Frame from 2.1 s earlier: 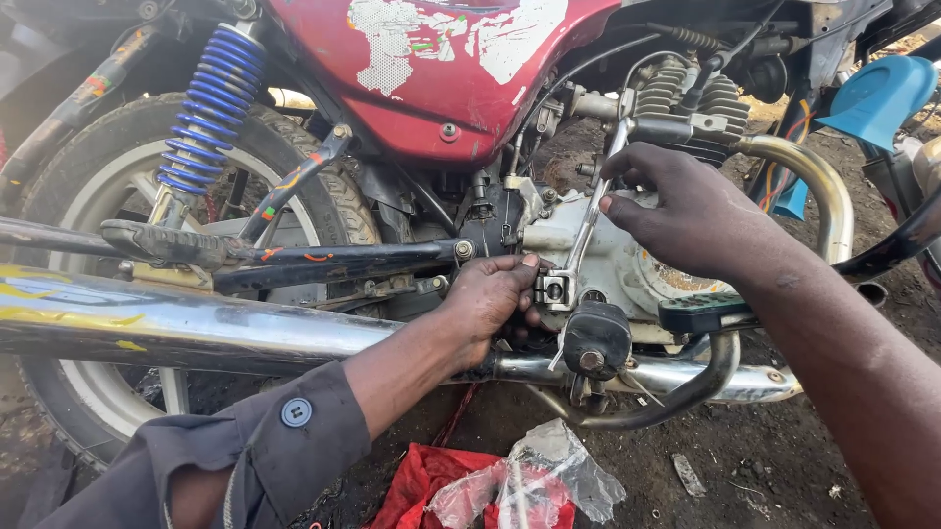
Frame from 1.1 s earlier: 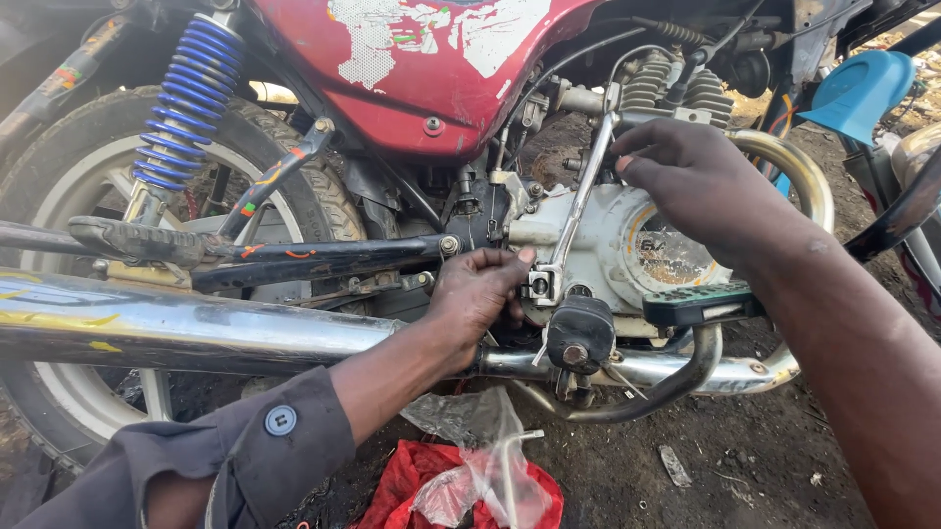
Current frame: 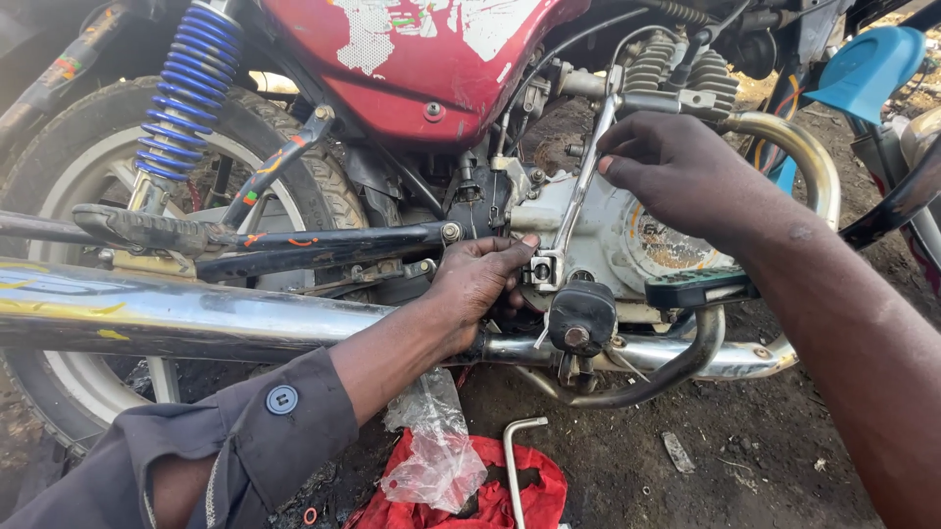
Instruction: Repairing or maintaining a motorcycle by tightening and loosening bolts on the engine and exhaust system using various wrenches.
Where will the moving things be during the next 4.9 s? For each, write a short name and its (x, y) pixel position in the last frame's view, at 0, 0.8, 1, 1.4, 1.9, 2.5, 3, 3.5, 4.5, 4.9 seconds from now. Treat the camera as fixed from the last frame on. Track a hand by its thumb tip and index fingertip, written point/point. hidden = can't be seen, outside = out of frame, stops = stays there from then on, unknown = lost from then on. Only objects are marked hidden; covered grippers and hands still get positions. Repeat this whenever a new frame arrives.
chrome kick-start lever: (585, 179) (585, 178) (588, 181) (586, 181) (583, 174) (589, 155) (583, 156) (589, 162) (584, 149) (583, 148)
left hand: (538, 239)/(526, 259) (531, 242)/(532, 253) (525, 244)/(536, 254) (531, 249)/(536, 259) (529, 245)/(537, 256) (530, 247)/(541, 257) (537, 247)/(541, 252) (532, 245)/(536, 254) (538, 252)/(547, 252) (538, 250)/(549, 251)
right hand: (602, 166)/(592, 162) (602, 171)/(597, 150) (601, 175)/(597, 153) (600, 174)/(593, 169) (611, 75)/(604, 91) (649, 22)/(627, 60) outside/(619, 37) (668, 15)/(632, 67) (644, 8)/(614, 57) (640, 14)/(616, 54)

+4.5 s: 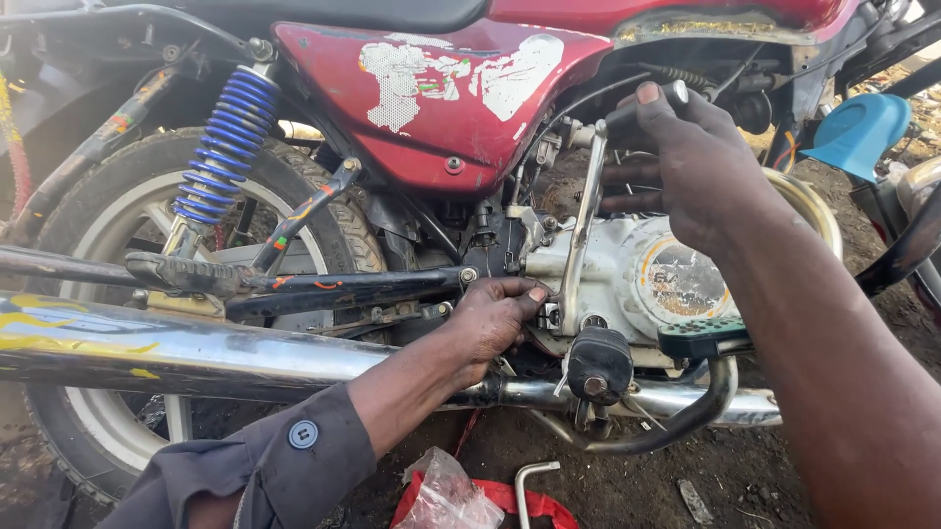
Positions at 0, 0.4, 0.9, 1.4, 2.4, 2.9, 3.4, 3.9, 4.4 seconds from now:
red cloth: (497, 506) (497, 506) (497, 506) (497, 506) (497, 506) (497, 506) outside outside outside
left hand: (546, 297)/(555, 296) (546, 294)/(557, 295) (542, 295)/(555, 297) (550, 290)/(540, 299) (526, 360)/(524, 365) outside outside (434, 492)/(466, 494) outside/(544, 506)
right hand: (643, 85)/(616, 124) (639, 90)/(619, 122) (637, 94)/(605, 130) (598, 97)/(592, 100) (549, 289)/(601, 316) outside outside outside/(598, 526) outside/(630, 523)

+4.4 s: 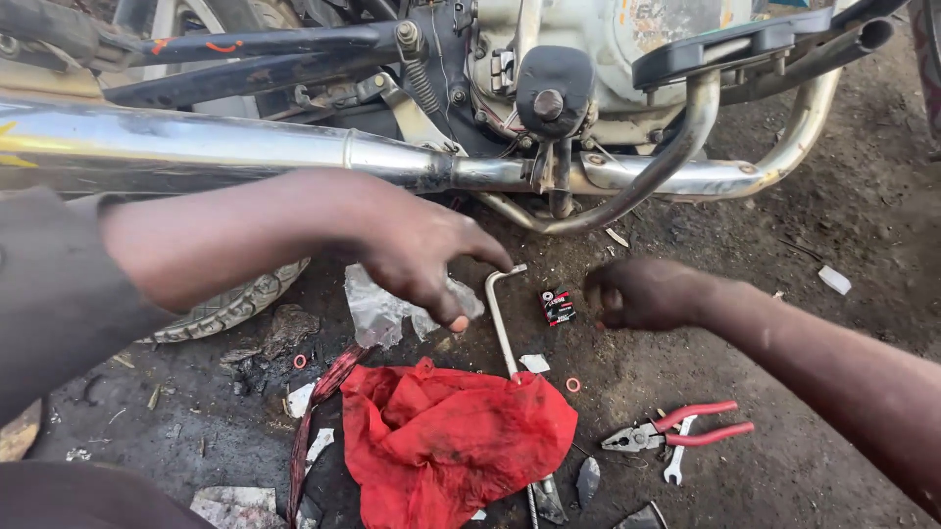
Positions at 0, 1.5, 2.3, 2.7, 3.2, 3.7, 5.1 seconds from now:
clear plastic bag: (394, 306) (416, 314) (375, 249) stops
silver L-shaped socket wrench: (507, 353) (507, 353) (444, 179) hidden hidden outside outside
left hand: (469, 321)/(505, 267) (454, 335)/(478, 306) (393, 248)/(380, 235) outside outside outside outside
right hand: (597, 324)/(589, 297) (539, 340)/(550, 344) (439, 297)/(501, 305) unknown

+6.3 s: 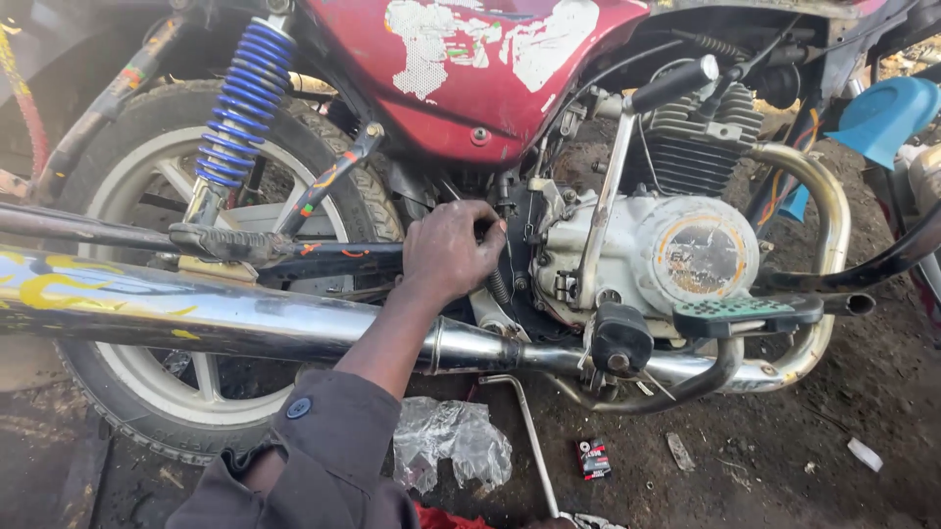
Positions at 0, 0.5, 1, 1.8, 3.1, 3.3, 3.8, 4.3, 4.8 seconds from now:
dark T-handle socket wrench: hidden hidden hidden (528, 245) (541, 238) (539, 239) (552, 242) (533, 281) (575, 308)
left hand: (497, 225)/(497, 230) (493, 226)/(493, 231) (503, 236)/(500, 237) (518, 266)/(511, 233) (513, 252)/(481, 234) (518, 258)/(487, 229) (553, 277)/(568, 266) (560, 317)/(569, 315) (515, 245)/(509, 242)

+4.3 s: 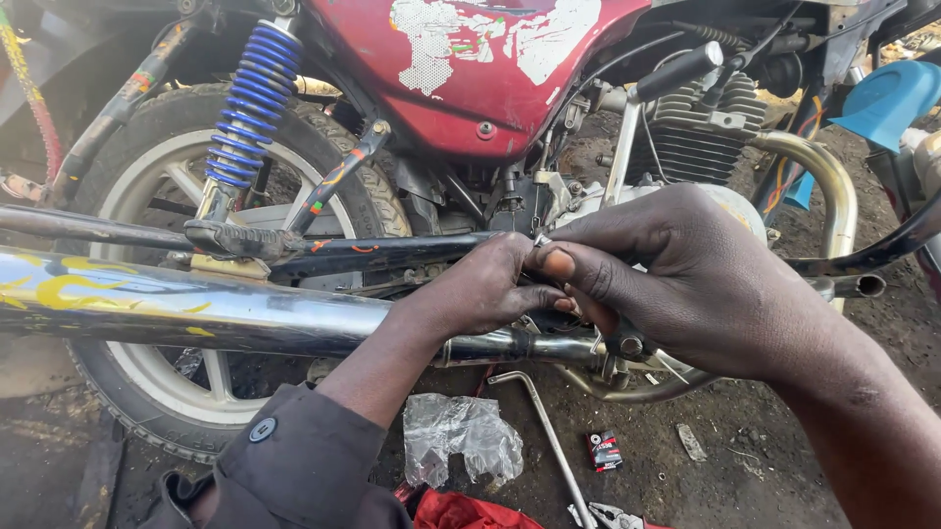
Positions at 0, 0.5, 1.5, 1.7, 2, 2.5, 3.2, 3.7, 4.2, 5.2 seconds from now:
dark T-handle socket wrench: (547, 267) (592, 290) (605, 264) (587, 267) (616, 268) (590, 272) (752, 137) (698, 146) (695, 133) (678, 151)
left hand: (573, 305)/(581, 303) (525, 236)/(519, 233) (510, 244)/(485, 237) (509, 244)/(483, 238) (507, 244)/(481, 237) (506, 243)/(480, 238) (514, 248)/(484, 237) (514, 246)/(483, 238) (515, 230)/(484, 239) (521, 234)/(481, 243)
right hand: (543, 256)/(612, 328) (595, 238)/(628, 307) (624, 221)/(600, 254) (558, 281)/(550, 299) (591, 276)/(575, 294) (558, 272)/(546, 293) outside (762, 9)/(698, 50) (682, 65)/(634, 103) (693, 80)/(667, 106)

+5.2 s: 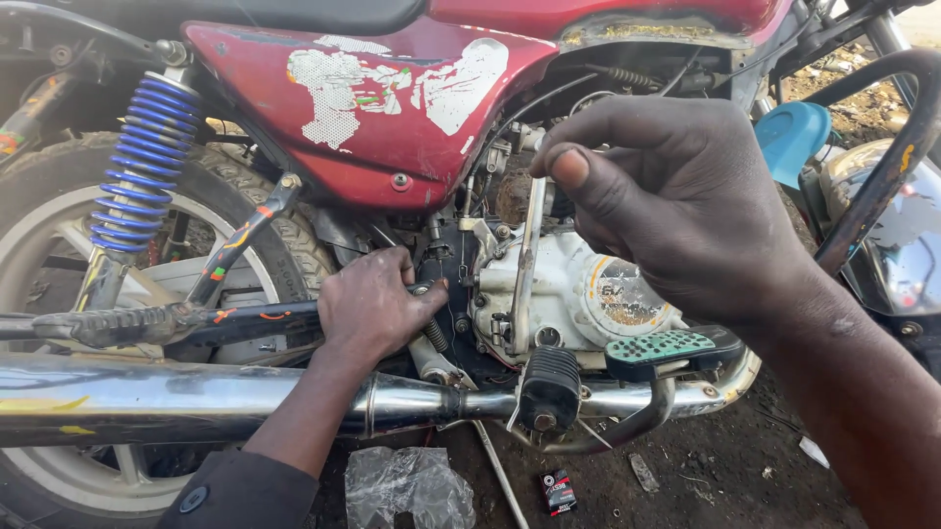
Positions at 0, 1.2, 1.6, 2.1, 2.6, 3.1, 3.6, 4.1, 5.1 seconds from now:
dark T-handle socket wrench: (556, 228) (651, 196) (618, 201) (626, 214) (628, 204) (751, 167) (813, 196) (738, 186) (783, 221)
right hand: (557, 161)/(545, 179) (689, 138)/(633, 139) (627, 176)/(601, 191) (636, 179)/(699, 229) (637, 182)/(655, 228) (759, 106)/(790, 186) (853, 129)/(895, 227) (726, 204)/(791, 203) (767, 196)/(831, 205)

